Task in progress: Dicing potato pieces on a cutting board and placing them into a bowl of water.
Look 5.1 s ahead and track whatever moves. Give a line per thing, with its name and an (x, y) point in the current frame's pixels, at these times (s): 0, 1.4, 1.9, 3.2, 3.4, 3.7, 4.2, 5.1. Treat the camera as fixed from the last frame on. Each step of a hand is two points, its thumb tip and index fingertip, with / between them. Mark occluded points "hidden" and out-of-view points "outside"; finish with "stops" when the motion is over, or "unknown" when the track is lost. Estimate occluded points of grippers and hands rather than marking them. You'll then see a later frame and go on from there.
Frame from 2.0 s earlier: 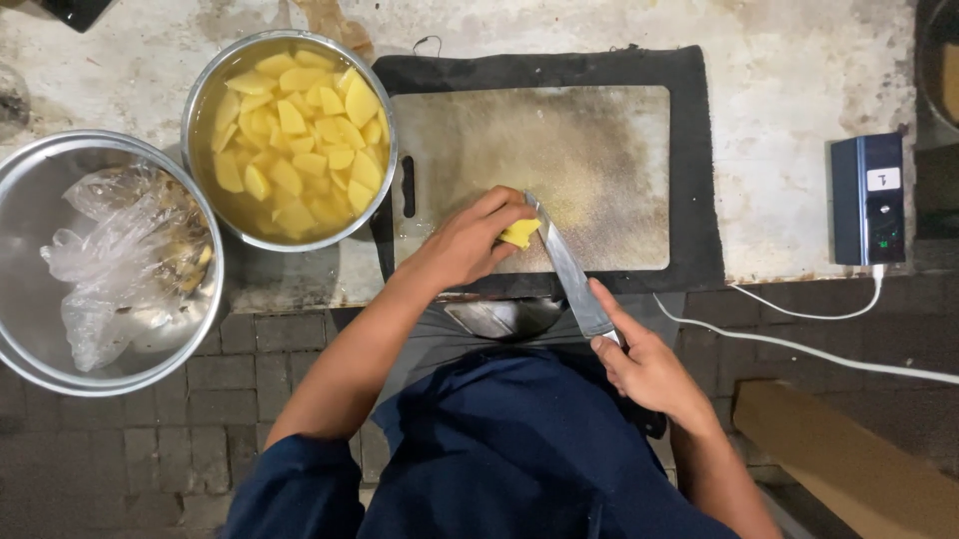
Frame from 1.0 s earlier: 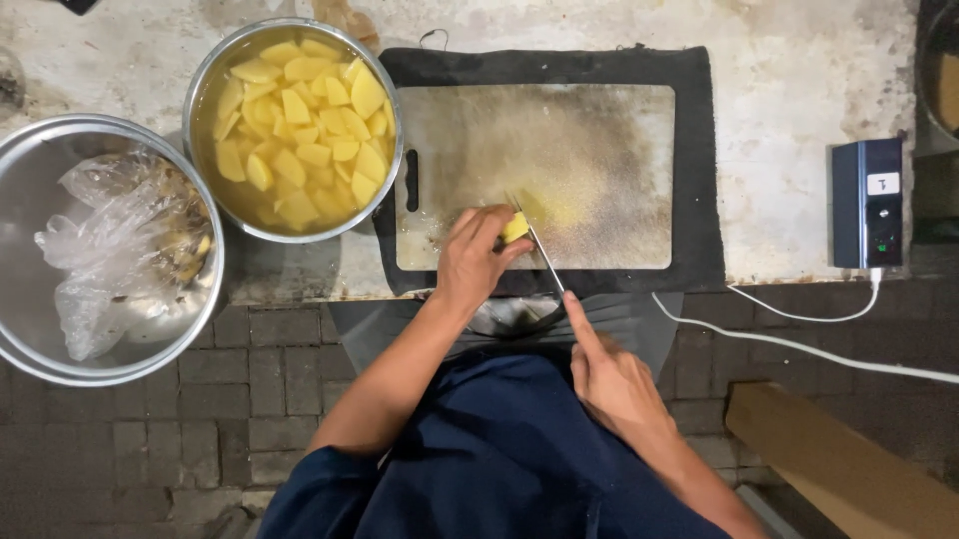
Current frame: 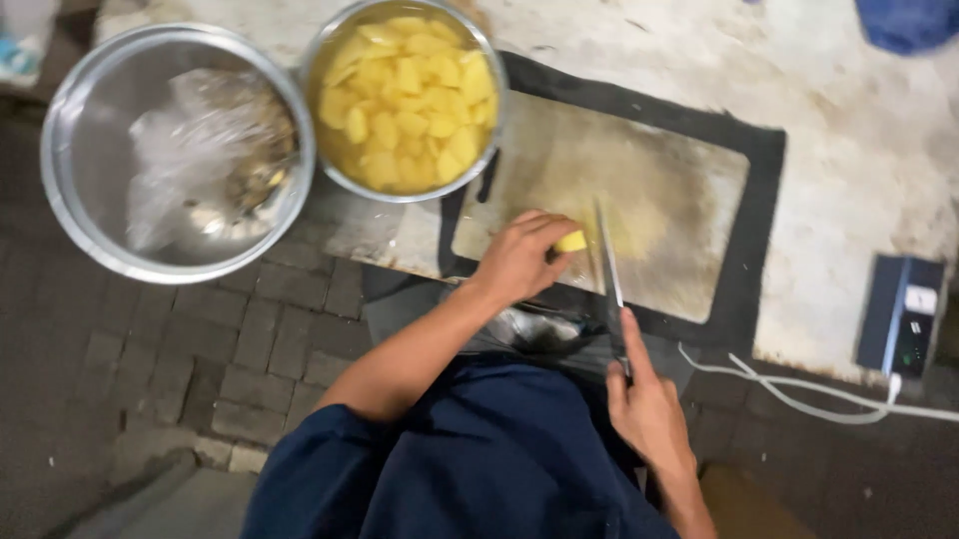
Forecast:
left hand: (567, 249)/(579, 226) (386, 114)/(383, 67) (386, 55)/(361, 80) (370, 151)/(399, 105) (405, 115)/(401, 75) (405, 53)/(389, 35) (408, 38)/(406, 93) (582, 245)/(585, 215)
right hand: (615, 371)/(628, 309) (618, 362)/(636, 303) (617, 363)/(635, 302) (617, 357)/(635, 297) (618, 357)/(636, 297) (617, 358)/(635, 298) (616, 355)/(633, 296) (633, 361)/(636, 305)

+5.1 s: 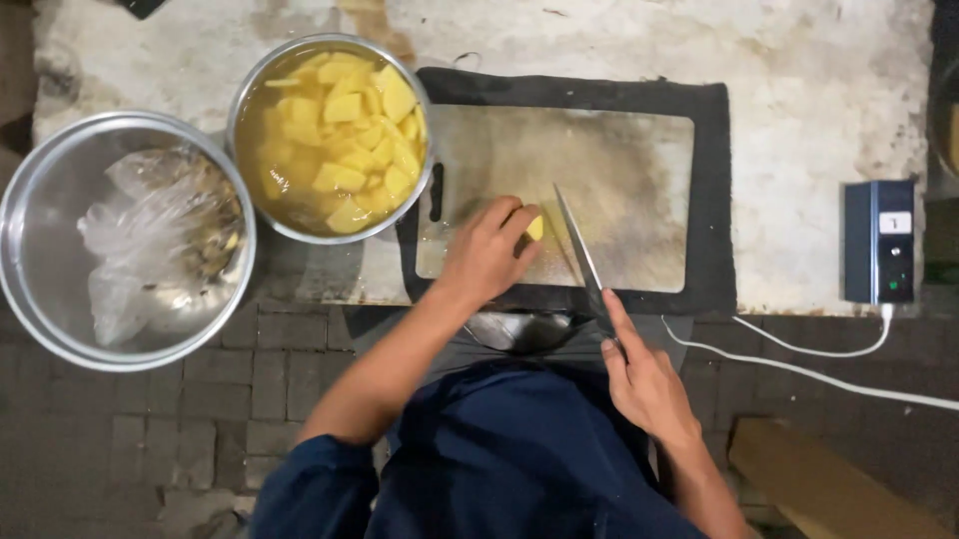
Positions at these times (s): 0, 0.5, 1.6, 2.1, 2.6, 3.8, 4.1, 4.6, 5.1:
kitchen knife: (590, 279) (595, 284) (587, 287) (588, 282) (585, 294) (578, 289) (580, 292) (572, 293) (608, 302)
peeled potato piece: (533, 228) (551, 235) (553, 230) (554, 234) stops
left hand: (540, 243)/(535, 213) (536, 245)/(551, 237) (555, 250)/(561, 248) (548, 253)/(556, 249) (548, 254)/(556, 249) (543, 255)/(549, 252) (541, 256)/(546, 253) (541, 255)/(545, 252) (536, 247)/(561, 209)
right hand: (612, 348)/(604, 291) (616, 353)/(607, 297) (610, 360)/(599, 303) (616, 355)/(604, 296) (610, 365)/(599, 306) (605, 358)/(590, 299) (611, 372)/(597, 310) (599, 363)/(585, 304) (631, 377)/(625, 317)

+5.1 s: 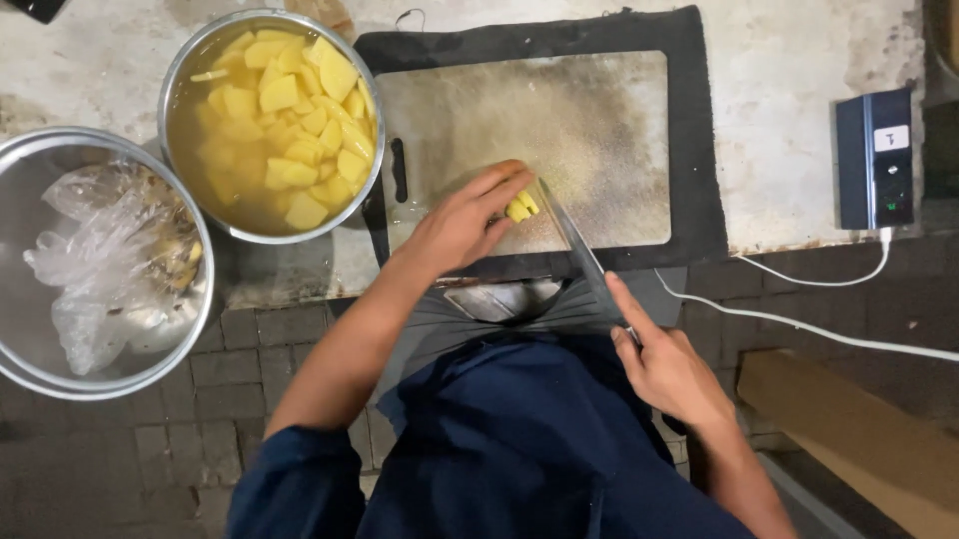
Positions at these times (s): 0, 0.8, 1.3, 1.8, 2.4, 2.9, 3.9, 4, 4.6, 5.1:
kitchen knife: (590, 266) (568, 276) (553, 259) (565, 250) (552, 256) (552, 254) (570, 250) (570, 250) (565, 259) (564, 250)
peeled potato piece: (521, 207) (535, 212) (517, 209) (484, 204) hidden hidden hidden hidden hidden hidden
left hand: (509, 218)/(530, 174) (513, 220)/(543, 200) (524, 221)/(515, 193) (495, 211)/(481, 190) (227, 166)/(228, 151) (256, 140)/(251, 98) (516, 211)/(504, 182) (533, 229)/(509, 186) (518, 216)/(523, 208) (519, 216)/(524, 207)
right hand: (621, 341)/(610, 279) (588, 342)/(584, 275) (582, 335)/(564, 275) (591, 329)/(586, 261) (581, 329)/(575, 264) (580, 325)/(575, 261) (588, 321)/(587, 258) (592, 326)/(589, 263) (603, 332)/(582, 274) (605, 318)/(582, 260)

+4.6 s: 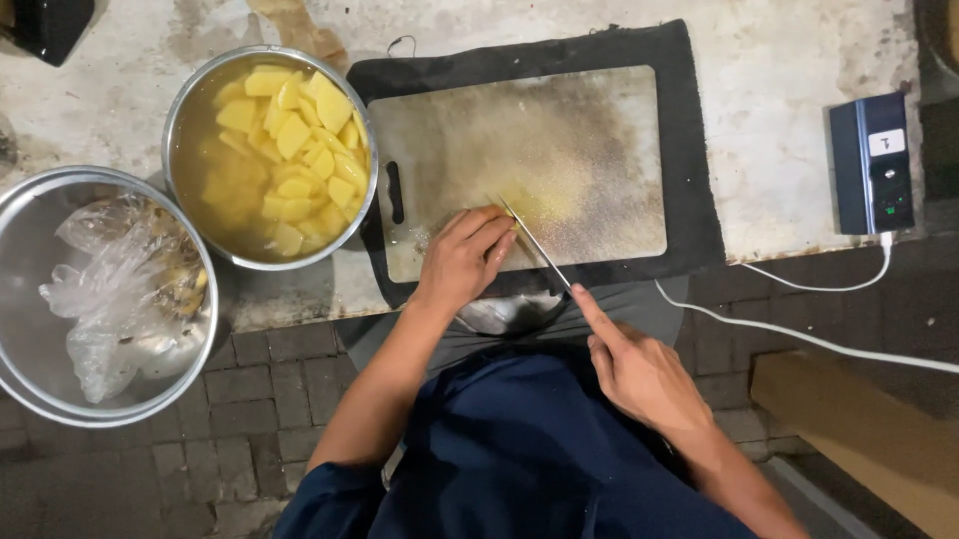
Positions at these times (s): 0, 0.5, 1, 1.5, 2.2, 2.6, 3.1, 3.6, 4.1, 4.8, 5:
kitchen knife: (559, 274) (557, 266) (558, 274) (562, 273) (551, 276) (556, 284) (542, 281) (550, 287) (546, 282) (585, 298) (582, 299)
left hand: (511, 233)/(516, 225) (512, 234)/(517, 224) (508, 238)/(514, 230) (505, 243)/(511, 233) (504, 244)/(510, 238) (502, 244)/(507, 242) (502, 243)/(509, 239) (500, 242)/(505, 237) (499, 241)/(504, 240) (502, 235)/(514, 200) (501, 235)/(514, 208)
right hand: (599, 346)/(576, 289) (600, 333)/(575, 275) (602, 346)/(579, 286) (606, 347)/(583, 284) (593, 345)/(571, 282) (601, 359)/(579, 293) (581, 353)/(557, 292) (594, 363)/(570, 295) (587, 360)/(562, 295) (614, 344)/(597, 289) (609, 344)/(593, 291)

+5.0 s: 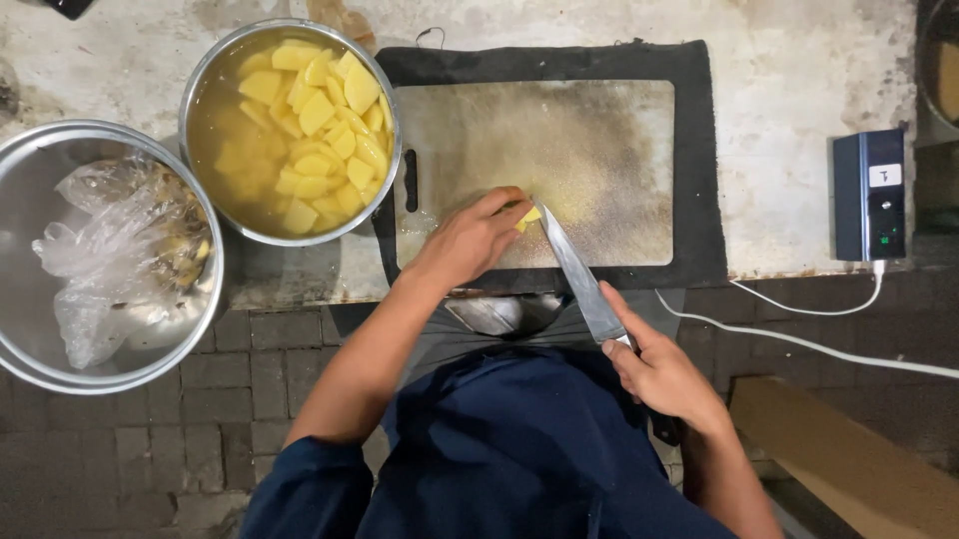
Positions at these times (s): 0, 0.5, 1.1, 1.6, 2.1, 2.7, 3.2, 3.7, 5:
kitchen knife: (590, 299) (587, 297) (576, 289) (569, 278) (567, 276) (567, 279) (556, 275) (561, 279) (546, 292)
left hand: (515, 231)/(530, 205) (507, 235)/(523, 222) (512, 239)/(527, 218) (517, 238)/(529, 213) (518, 235)/(527, 221) (531, 238)/(522, 213) (514, 234)/(506, 216) (518, 237)/(507, 214) (365, 199)/(312, 129)
right hand: (615, 346)/(602, 293) (612, 345)/(599, 291) (606, 349)/(593, 291) (601, 348)/(586, 286) (604, 346)/(585, 284) (593, 350)/(582, 286) (593, 348)/(573, 292) (597, 344)/(578, 289) (574, 350)/(565, 289)

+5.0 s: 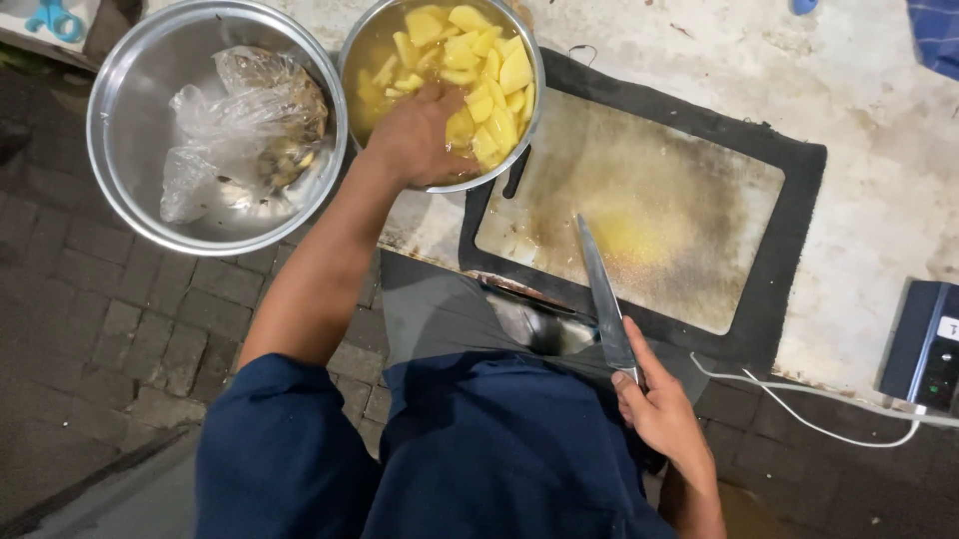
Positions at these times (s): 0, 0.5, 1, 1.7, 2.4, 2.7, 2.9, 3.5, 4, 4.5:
kitchen knife: (610, 314) (609, 312) (607, 311) (642, 298) (657, 302) (655, 307) (653, 307) (668, 292) (652, 300) (661, 298)
peeled potato piece: hidden hidden (421, 79) (605, 220) (642, 240) stops
left hand: (483, 166)/(461, 87) (475, 119)/(437, 49) (428, 97)/(433, 51) (602, 233)/(615, 202) (639, 260)/(646, 258) (637, 259)/(643, 258) (632, 259)/(640, 255) (628, 259)/(637, 257) (635, 257)/(641, 258) (627, 261)/(637, 259)
right hand: (618, 376)/(628, 318) (621, 376)/(630, 318) (620, 374)/(629, 317) (647, 371)/(659, 314) (660, 380)/(667, 320) (662, 391)/(665, 326) (662, 389)/(667, 325) (674, 378)/(682, 313) (660, 385)/(662, 323) (669, 385)/(673, 320)

